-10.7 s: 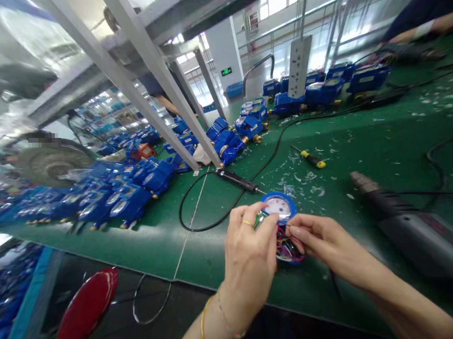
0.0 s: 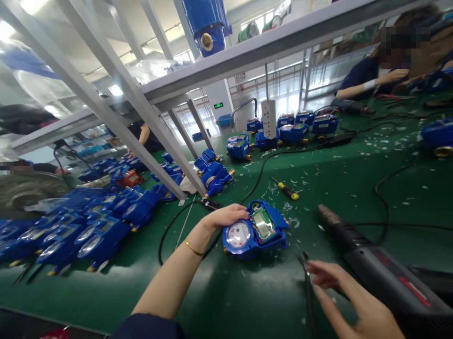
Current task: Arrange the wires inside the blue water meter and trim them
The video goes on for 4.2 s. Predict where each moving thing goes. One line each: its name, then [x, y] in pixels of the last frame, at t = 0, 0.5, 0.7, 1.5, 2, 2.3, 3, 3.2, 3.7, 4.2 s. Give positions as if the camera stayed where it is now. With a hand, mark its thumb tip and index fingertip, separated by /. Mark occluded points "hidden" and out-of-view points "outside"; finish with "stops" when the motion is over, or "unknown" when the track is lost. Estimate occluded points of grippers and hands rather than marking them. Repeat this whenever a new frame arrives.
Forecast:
blue water meter with exposed wires: [255, 233] [254, 273] [256, 270] [268, 271] [257, 265] [256, 263] [256, 264] [257, 266] [254, 261] [254, 265]
left hand: [252, 216]/[250, 222] [258, 263]/[256, 257] [256, 258]/[262, 241] [276, 282]/[276, 253] [268, 246]/[267, 233] [267, 237]/[264, 238] [254, 250]/[259, 238] [252, 246]/[256, 237] [257, 248]/[250, 234] [257, 263]/[252, 242]
right hand: [319, 293]/[313, 271] [275, 306]/[292, 242] [271, 304]/[285, 238] [264, 297]/[287, 237] [264, 296]/[282, 237] [264, 296]/[280, 241] [273, 270]/[265, 273] [282, 282]/[280, 297] [264, 265]/[268, 275] [263, 252]/[262, 244]

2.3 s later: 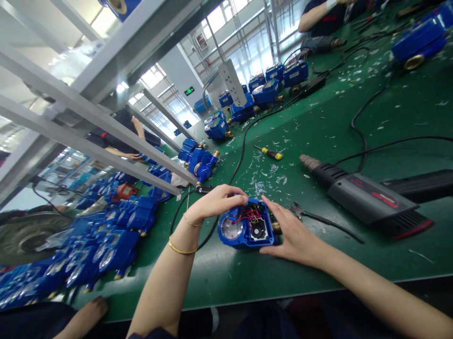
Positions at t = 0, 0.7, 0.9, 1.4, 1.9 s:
left hand: [248, 200]/[250, 203] [238, 214]/[243, 203] [235, 212]/[240, 203] [241, 212]/[235, 203] [242, 223]/[237, 208]
right hand: [261, 249]/[263, 200] [261, 225]/[255, 230] [271, 232]/[269, 244] [253, 224]/[259, 231] [249, 214]/[248, 208]

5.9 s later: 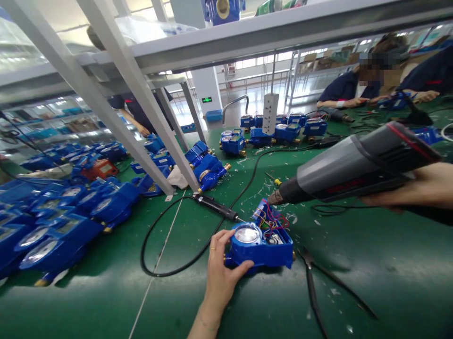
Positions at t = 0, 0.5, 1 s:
gray and black heat gun: [354, 168] [361, 162] [357, 158]
left hand: [250, 259]/[233, 234] [247, 264]/[232, 238] [247, 268]/[229, 243]
right hand: [369, 199]/[362, 183] [370, 198]/[364, 185] [383, 152]/[374, 174]

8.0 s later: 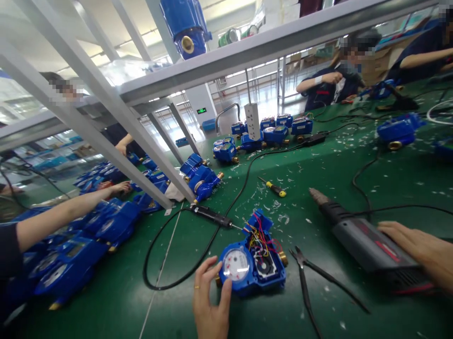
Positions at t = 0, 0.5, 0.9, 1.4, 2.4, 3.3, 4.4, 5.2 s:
blue water meter with exposed wires: [252, 262] [251, 262] [251, 266] [249, 265] [245, 275] [247, 271] [243, 271] [248, 266]
left hand: [223, 278]/[220, 267] [222, 274]/[213, 265] [231, 250]/[230, 228] [248, 247]/[250, 224] [245, 251]/[238, 228] [248, 245]/[236, 225] [245, 246]/[238, 225] [247, 229]/[242, 222]
right hand: [394, 247]/[373, 231] [305, 226]/[299, 220] [260, 225]/[264, 229] [256, 230]/[263, 239] [266, 228]/[276, 243] [246, 250]/[253, 247] [239, 254]/[254, 262] [254, 232]/[256, 212]

